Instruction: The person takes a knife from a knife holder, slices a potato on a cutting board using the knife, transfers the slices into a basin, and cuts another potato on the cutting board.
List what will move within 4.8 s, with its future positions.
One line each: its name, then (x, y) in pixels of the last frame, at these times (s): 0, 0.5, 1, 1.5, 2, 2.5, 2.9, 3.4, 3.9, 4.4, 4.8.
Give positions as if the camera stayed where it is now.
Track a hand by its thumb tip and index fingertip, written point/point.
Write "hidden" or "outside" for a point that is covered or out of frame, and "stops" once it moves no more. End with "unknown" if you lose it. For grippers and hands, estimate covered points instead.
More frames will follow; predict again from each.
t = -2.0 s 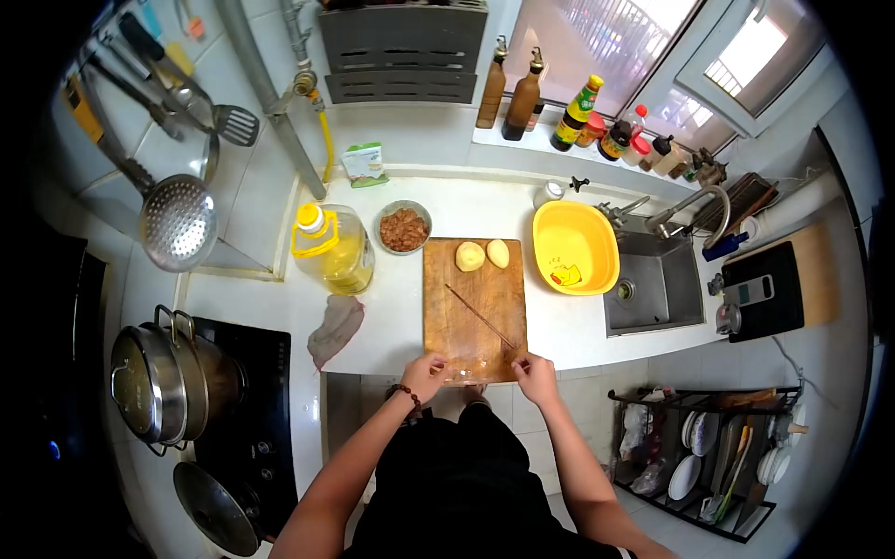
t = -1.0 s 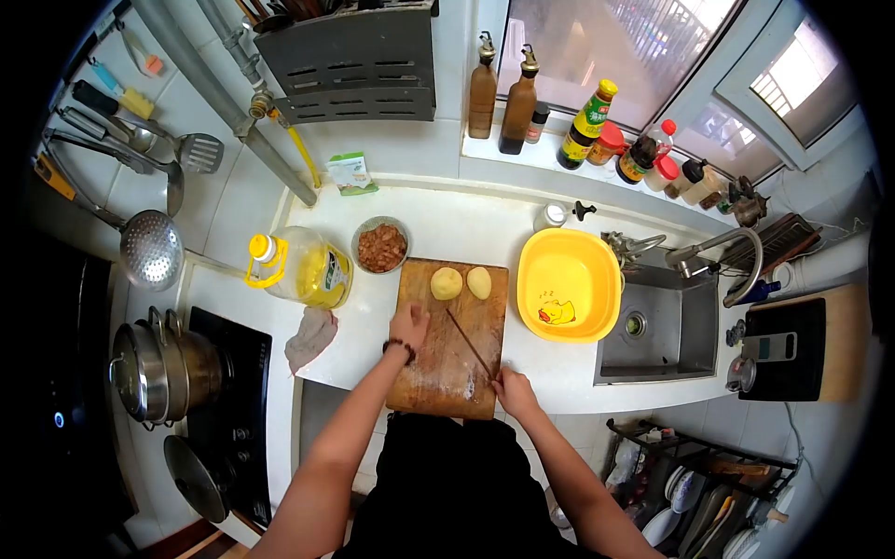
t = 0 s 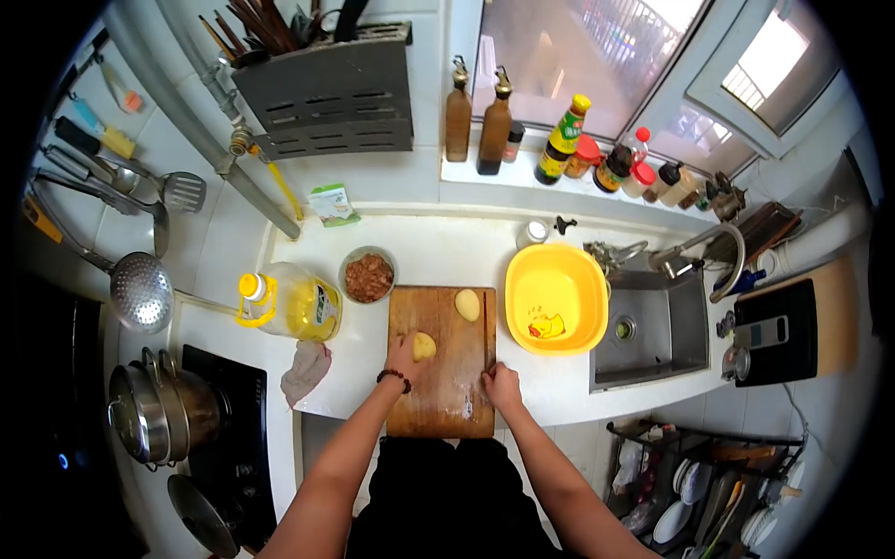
round peeled potato: (421, 347) (366, 389) (366, 389) (366, 389) (417, 354) (427, 379) stops
black-handled cleaver: hidden (341, 7) (348, 16) outside (483, 333) (449, 355) (447, 355) (436, 379) (434, 372) (436, 362) (439, 369)
left hand: (430, 359)/(415, 330) (399, 303)/(385, 281) (342, 21)/outside (299, 42)/(304, 17) (423, 362)/(409, 337) (434, 386)/(424, 360) (433, 387)/(434, 371) (431, 389)/(430, 373) (431, 386)/(428, 374) (433, 388)/(428, 372) (428, 390)/(422, 369)
right hand: (484, 373)/(494, 373) (424, 155)/(415, 137) outside unknown

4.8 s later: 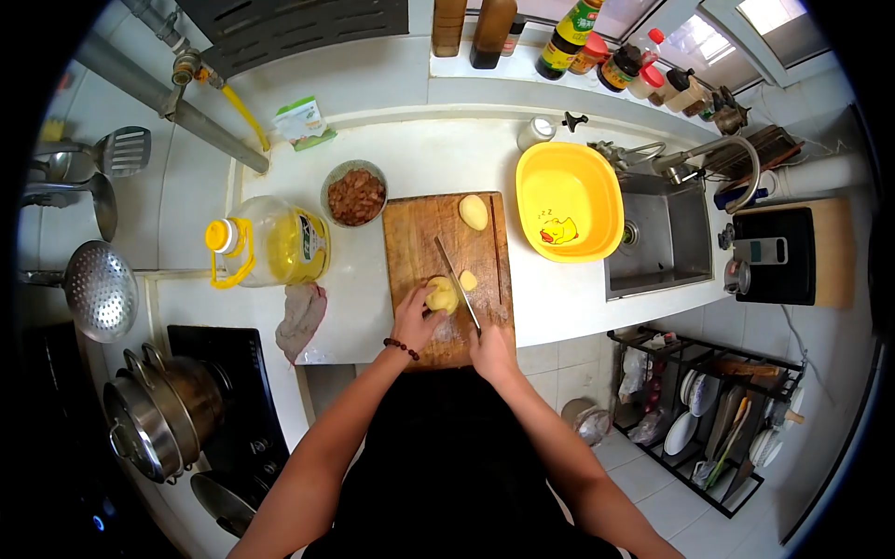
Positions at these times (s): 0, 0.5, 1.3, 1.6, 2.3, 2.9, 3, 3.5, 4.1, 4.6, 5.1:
black-handled cleaver: (457, 282) (451, 289) (450, 290) (449, 288) (452, 292) (451, 296) (449, 295) (447, 296) (449, 288) (449, 292) (445, 297)
right hand: (474, 325)/(472, 308) (467, 328)/(467, 314) (462, 331)/(463, 322) (464, 328)/(467, 324) (467, 337)/(469, 337) (464, 341)/(466, 342) (463, 342)/(465, 341) (460, 336)/(461, 332) (460, 325)/(462, 326) (460, 337)/(462, 341) (454, 339)/(457, 343)

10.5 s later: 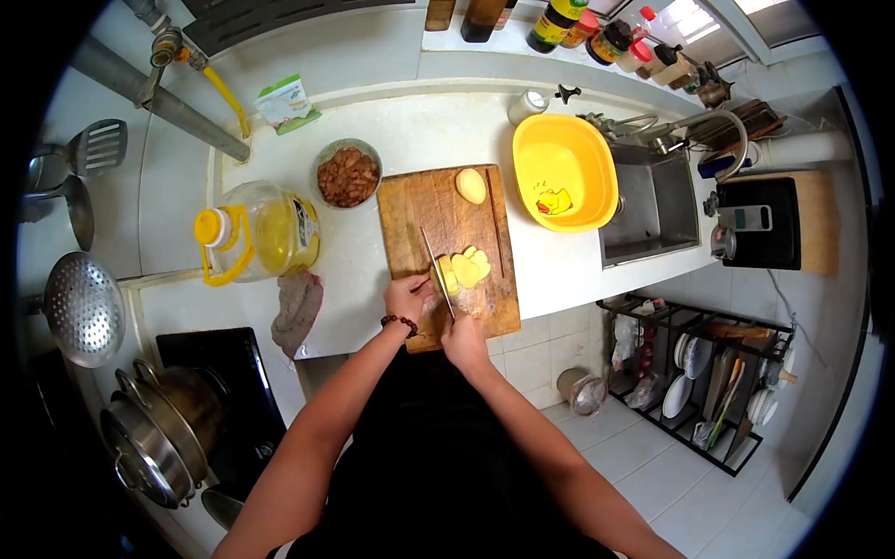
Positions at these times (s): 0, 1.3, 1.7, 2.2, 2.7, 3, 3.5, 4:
round peeled potato: (438, 281) (447, 279) (449, 282) (432, 281) (453, 276) (458, 270) (474, 270) (491, 260)
black-handled cleaver: (438, 273) (460, 268) (455, 271) (443, 266) (509, 272) (489, 275) (489, 278) (509, 261)
left hand: (430, 279)/(429, 272) (443, 281)/(439, 272) (446, 283)/(441, 273) (435, 290)/(424, 268) (457, 287)/(438, 267) (458, 281)/(437, 266) (474, 285)/(455, 252) (498, 277)/(483, 246)
right hand: (449, 316)/(453, 321) (465, 309)/(470, 325) (457, 308)/(461, 315) (452, 307)/(457, 317) (519, 306)/(521, 314) (508, 307)/(509, 309) (511, 312)/(511, 313) (526, 294)/(529, 297)

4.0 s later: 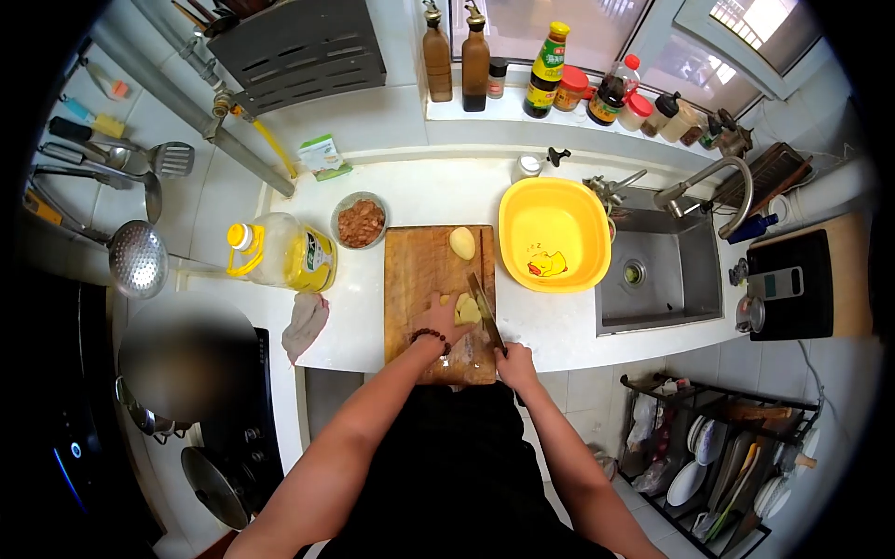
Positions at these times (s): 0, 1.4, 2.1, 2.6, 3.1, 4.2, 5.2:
round peeled potato: (464, 309) (454, 304) (455, 302) (448, 318) (434, 320) (425, 308) (428, 311)
black-handled cleaver: (485, 313) (482, 321) (483, 328) (477, 323) (453, 319) (449, 310) (459, 331)
left hand: (468, 325)/(459, 296) (463, 314)/(451, 284) (463, 309)/(453, 287) (450, 330)/(446, 298) (442, 330)/(423, 301) (436, 318)/(413, 295) (452, 334)/(430, 324)
right hand: (496, 345)/(501, 350) (491, 353)/(496, 367) (493, 360)/(500, 374) (486, 353)/(490, 367) (468, 350)/(473, 352) (461, 344)/(465, 344) (466, 365)/(473, 370)

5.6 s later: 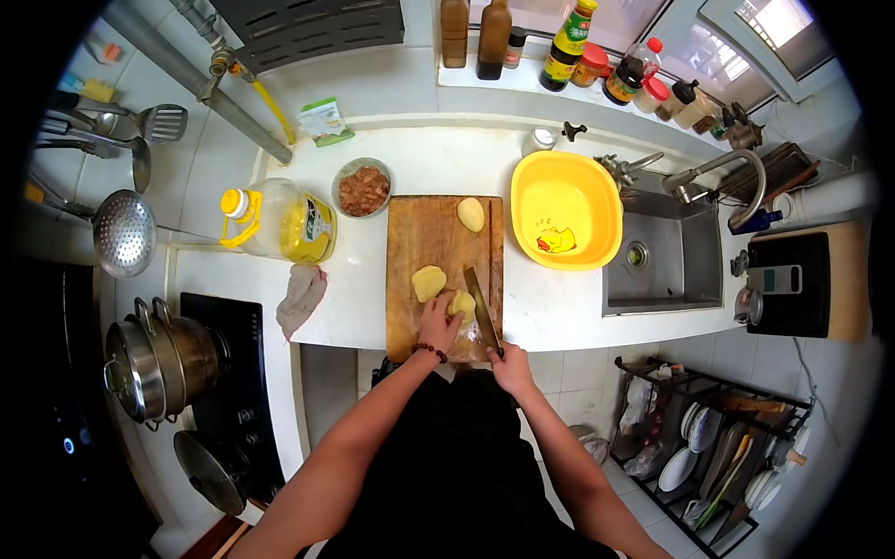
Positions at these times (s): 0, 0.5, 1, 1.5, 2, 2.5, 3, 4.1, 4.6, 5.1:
right hand: (489, 344)/(495, 351) (496, 345)/(499, 347) (491, 340)/(495, 341) (487, 338)/(489, 336) (482, 346)/(484, 344) (480, 349)/(485, 350) (478, 349)/(484, 342) (486, 333)/(486, 337) (474, 331)/(476, 338) (473, 331)/(473, 335)

